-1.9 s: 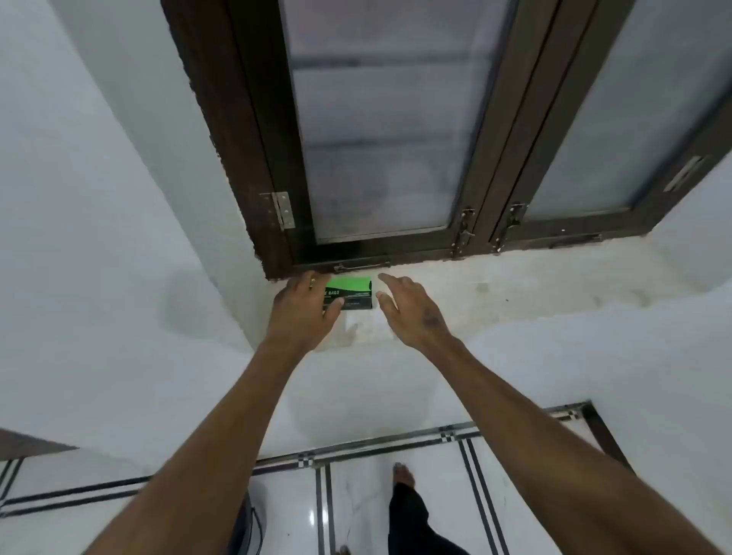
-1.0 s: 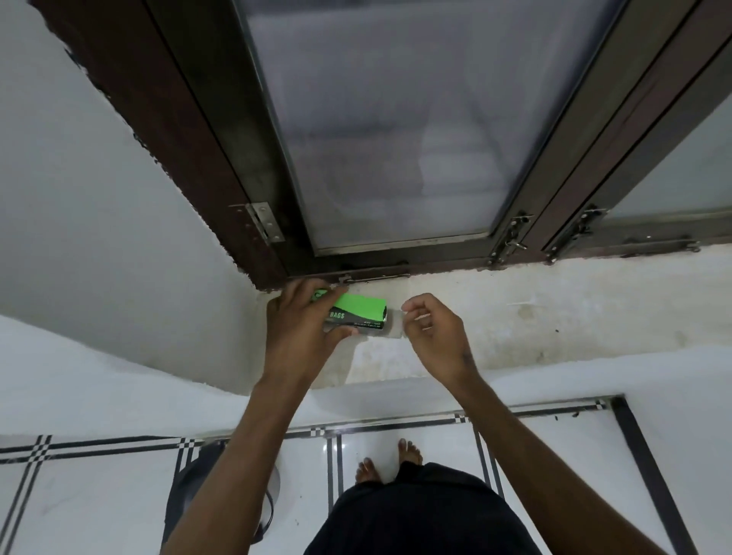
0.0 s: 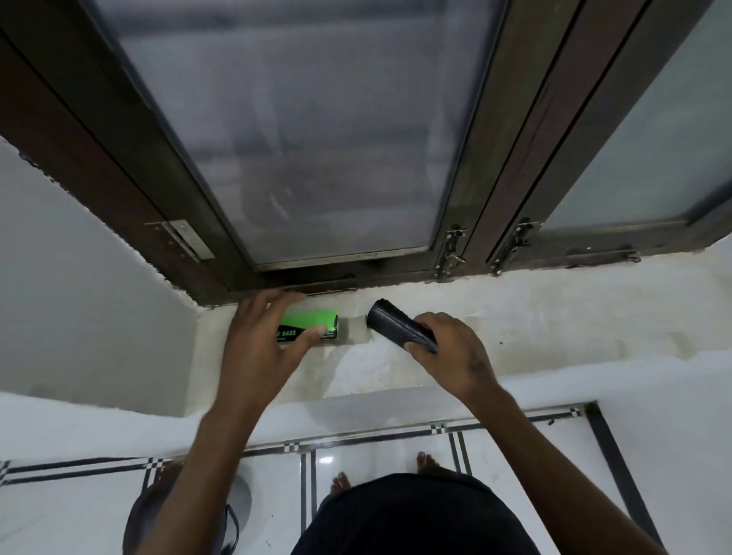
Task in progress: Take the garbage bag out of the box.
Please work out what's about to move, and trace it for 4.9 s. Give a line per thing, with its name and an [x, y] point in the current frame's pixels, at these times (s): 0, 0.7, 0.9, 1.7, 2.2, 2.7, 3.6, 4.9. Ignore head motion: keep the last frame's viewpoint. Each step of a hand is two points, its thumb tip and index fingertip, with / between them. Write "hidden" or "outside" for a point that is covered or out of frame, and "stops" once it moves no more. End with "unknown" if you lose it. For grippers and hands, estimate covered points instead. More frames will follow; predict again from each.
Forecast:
black roll of garbage bags: [404, 327] [420, 325] [431, 326] [488, 333] [465, 329] [473, 330] [440, 314] [378, 335]
black garbage bag: hidden [466, 307] [499, 299] [618, 307] [631, 303] [653, 299] [650, 289] [586, 311]
left hand: [321, 328]/[304, 302] [398, 289]/[439, 304] [428, 285]/[449, 297] [512, 321]/[510, 318] [486, 305]/[489, 311] [487, 319]/[489, 319] [448, 296]/[452, 298] [315, 349]/[305, 307]
right hand: [408, 343]/[414, 326] [495, 295]/[492, 301] [561, 281]/[558, 285] [517, 296]/[500, 286] [544, 295]/[559, 303] [549, 294]/[539, 273] [536, 286]/[541, 287] [393, 333]/[387, 323]

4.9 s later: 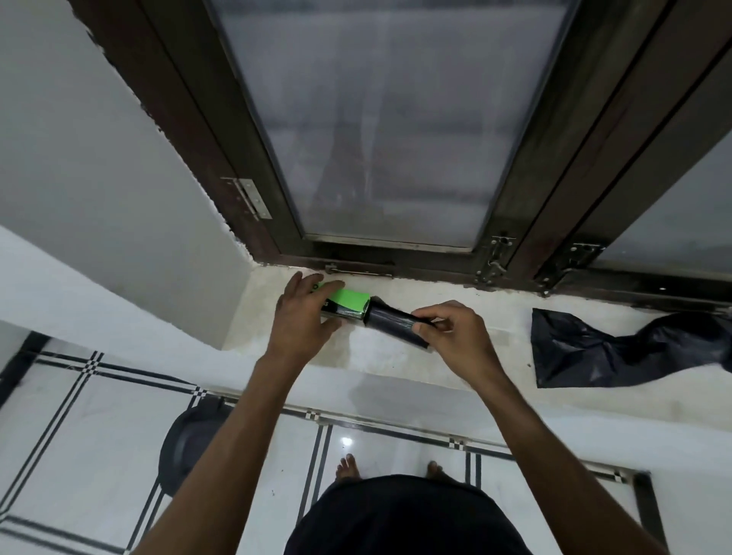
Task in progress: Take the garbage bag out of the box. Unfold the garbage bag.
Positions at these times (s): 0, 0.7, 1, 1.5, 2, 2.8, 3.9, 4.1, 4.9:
black roll of garbage bags: [400, 324] [373, 306] hidden hidden hidden hidden hidden hidden hidden
black garbage bag: [635, 351] [635, 351] [635, 351] [635, 351] [635, 351] [667, 345] outside outside outside
left hand: [340, 322]/[340, 282] [346, 323]/[339, 287] [351, 328]/[344, 289] [333, 320]/[326, 283] [362, 322]/[357, 274] [654, 396]/[665, 400] outside outside outside
right hand: [416, 326]/[412, 314] [404, 306]/[399, 297] [381, 305]/[378, 294] [372, 320]/[368, 286] [452, 318]/[439, 295] outside outside outside outside

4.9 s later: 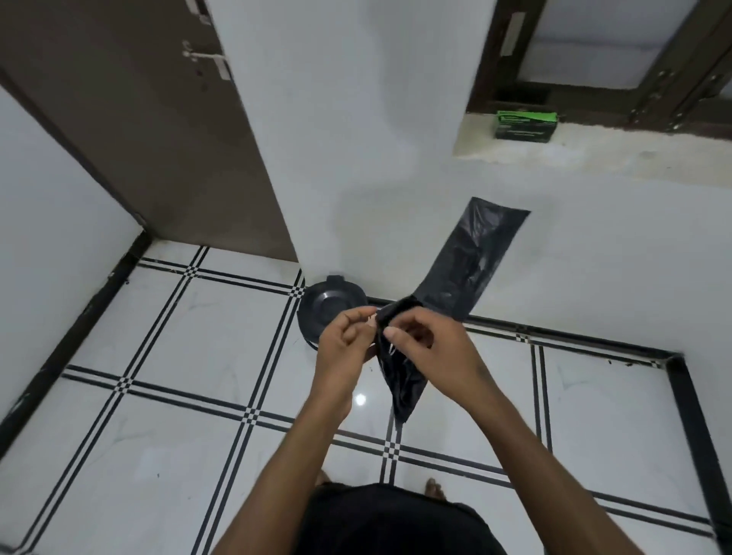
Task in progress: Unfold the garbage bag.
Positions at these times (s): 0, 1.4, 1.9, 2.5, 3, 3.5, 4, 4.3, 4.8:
black garbage bag: [446, 292] [258, 274] [274, 262] [311, 261] [300, 269] [322, 277] [335, 280] [343, 286] [322, 203]
left hand: [374, 322]/[377, 311] [235, 276]/[253, 272] [203, 272]/[217, 268] [242, 260]/[264, 251] [284, 253]/[290, 257] [223, 276]/[234, 265] [224, 292]/[224, 272] [265, 282]/[271, 272] [234, 276]/[236, 262]
right hand: [388, 330]/[391, 327] [333, 263]/[341, 254] [395, 253]/[369, 245] [392, 246]/[385, 234] [353, 257]/[345, 255] [418, 268]/[412, 261] [431, 270]/[438, 264] [408, 299]/[398, 291] [406, 256]/[397, 239]

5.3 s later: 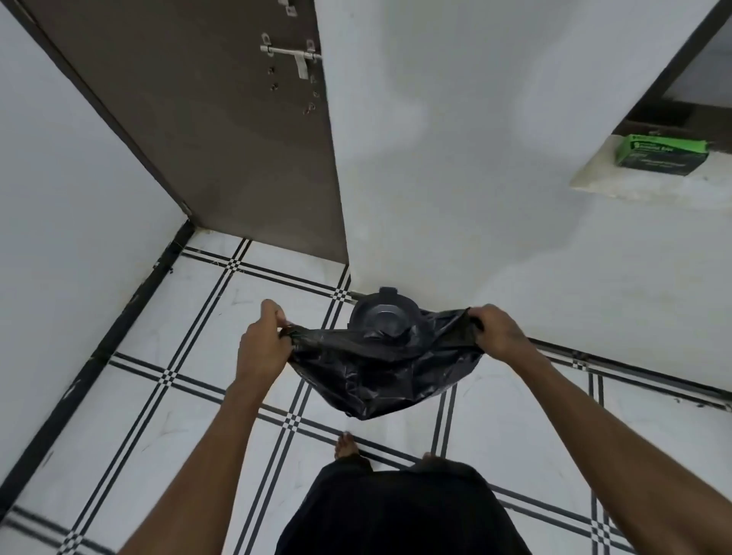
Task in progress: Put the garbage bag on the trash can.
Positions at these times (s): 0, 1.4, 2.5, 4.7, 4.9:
black garbage bag: [380, 368] [370, 329] [390, 342] [385, 331] [387, 334]
left hand: [278, 340]/[283, 324] [301, 314]/[309, 314] [347, 327]/[351, 328] [353, 337]/[357, 326] [351, 340]/[360, 321]
right hand: [482, 329]/[467, 320] [439, 362]/[437, 325] [432, 358]/[437, 348] [416, 367]/[418, 355] [408, 376]/[409, 371]

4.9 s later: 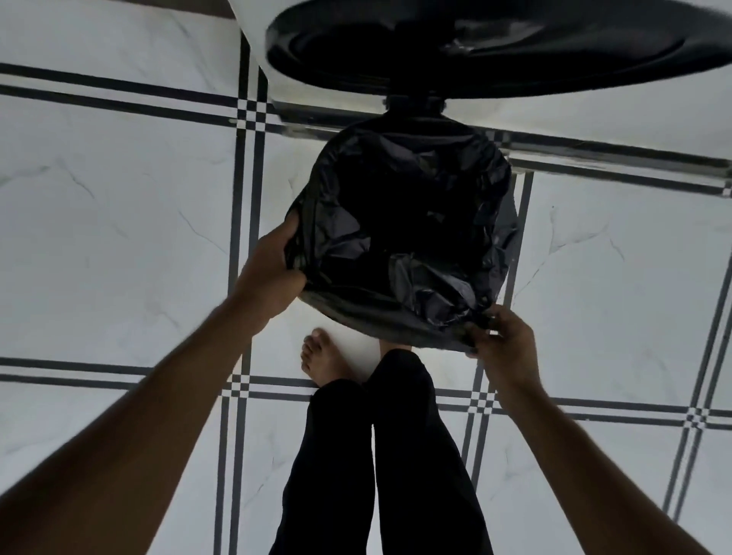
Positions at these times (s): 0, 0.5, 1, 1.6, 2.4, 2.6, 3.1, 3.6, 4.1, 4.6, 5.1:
black garbage bag: [403, 229] [414, 226] [421, 221] [414, 220] [416, 218] [426, 212] [420, 220] [426, 220] [425, 232] [428, 230] [427, 226]
left hand: [305, 272]/[318, 207] [310, 240]/[297, 209] [316, 263]/[327, 262] [301, 274]/[304, 268] [315, 242]/[339, 252] [315, 246]/[344, 248] [316, 247]/[344, 249] [318, 257]/[340, 259] [317, 261]/[340, 258] [320, 261]/[343, 256] [304, 247]/[317, 261]
right hand: [469, 327]/[470, 317] [467, 330]/[459, 304] [477, 316]/[468, 304] [488, 305]/[476, 296] [401, 238]/[393, 228] [370, 252]/[380, 237] [390, 232]/[388, 237] [378, 214]/[386, 186] [399, 216]/[400, 210] [398, 263]/[406, 243] [388, 212]/[384, 197]

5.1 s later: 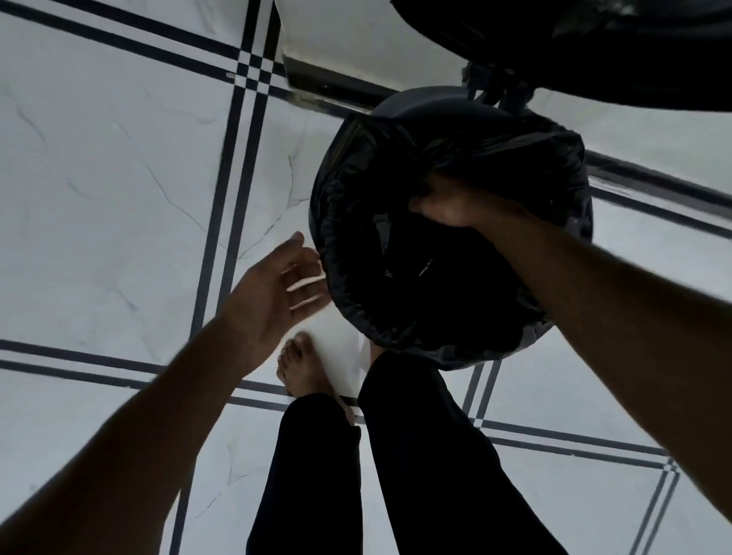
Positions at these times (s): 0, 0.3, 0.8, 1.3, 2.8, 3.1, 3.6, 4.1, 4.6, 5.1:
black garbage bag: [448, 231] [458, 237] [458, 224] [445, 225] [450, 226] [450, 219] [454, 221] [453, 218] [460, 219] [458, 220]
left hand: [306, 237]/[319, 257] [370, 191]/[391, 184] [422, 148]/[402, 101] [308, 328]/[300, 303] [300, 271]/[340, 273] [290, 256]/[347, 264] [280, 236]/[328, 258] [287, 232]/[327, 242] [279, 203]/[362, 207] [266, 214]/[327, 230]
right hand: [406, 208]/[402, 190] [492, 189]/[483, 153] [534, 118]/[537, 81] [583, 155]/[547, 179] [562, 330]/[533, 342] [583, 298]/[518, 278] [597, 293]/[542, 291] [613, 269]/[523, 252] [600, 262]/[518, 256] [599, 283]/[542, 276]

